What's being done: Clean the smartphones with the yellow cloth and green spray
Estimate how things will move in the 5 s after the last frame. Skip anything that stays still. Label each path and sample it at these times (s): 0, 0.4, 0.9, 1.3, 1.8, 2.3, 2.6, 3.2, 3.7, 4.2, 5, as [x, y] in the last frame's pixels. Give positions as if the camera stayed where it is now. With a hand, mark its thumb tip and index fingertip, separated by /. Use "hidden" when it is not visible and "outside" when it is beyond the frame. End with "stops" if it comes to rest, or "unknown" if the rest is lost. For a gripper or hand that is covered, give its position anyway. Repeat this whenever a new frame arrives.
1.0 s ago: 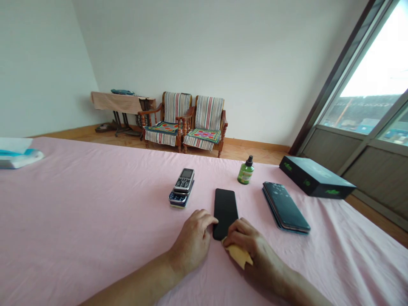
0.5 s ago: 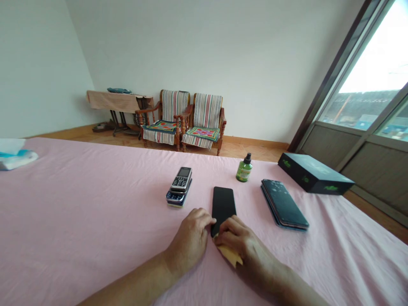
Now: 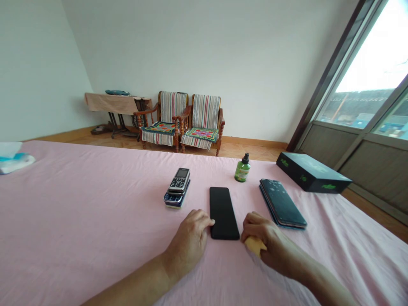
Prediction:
black smartphone: [223, 212] [223, 212] [223, 212] [223, 212] [223, 212] [222, 210] [225, 210] [223, 214] [224, 217] [236, 221] [236, 221]
yellow cloth: [254, 246] [241, 196] [236, 203] [246, 224] [240, 215] [237, 213] [243, 211] [241, 221] [262, 209] [266, 206] [259, 222]
left hand: [203, 231]/[220, 227] [216, 239]/[220, 228] [217, 240]/[220, 230] [218, 237]/[219, 221] [219, 237]/[216, 229] [219, 234]/[218, 230] [217, 222]/[216, 218] [219, 220]/[215, 227] [213, 214]/[215, 221] [224, 239]/[235, 226] [227, 241]/[234, 228]
right hand: [262, 246]/[244, 247] [241, 198]/[233, 197] [239, 207]/[231, 204] [242, 227]/[239, 231] [229, 212]/[231, 214] [228, 208]/[227, 207] [237, 206]/[235, 202] [231, 216]/[230, 216] [251, 202]/[249, 205] [260, 203]/[254, 200] [254, 221]/[242, 213]

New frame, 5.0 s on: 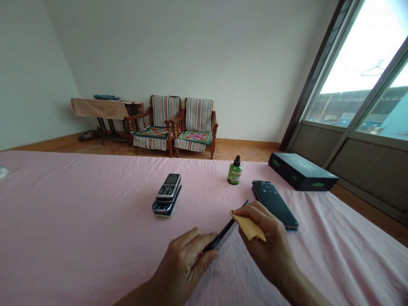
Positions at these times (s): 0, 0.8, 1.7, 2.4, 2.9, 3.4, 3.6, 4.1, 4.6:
yellow cloth: [250, 228] [228, 266] [252, 219] [248, 221] [247, 220] [254, 216] [256, 211] [258, 208] hidden
left hand: [217, 252]/[225, 236] [221, 254]/[223, 252] [219, 254]/[224, 239] [216, 250]/[223, 235] [214, 246]/[221, 235] [207, 238]/[216, 229] [206, 236]/[215, 226] [207, 236]/[216, 227] [205, 235]/[213, 228]
right hand: [245, 227]/[233, 219] [230, 269]/[210, 251] [252, 222]/[239, 212] [247, 222]/[234, 211] [241, 218]/[235, 213] [244, 212]/[241, 208] [252, 211]/[243, 200] [250, 202]/[245, 200] unknown

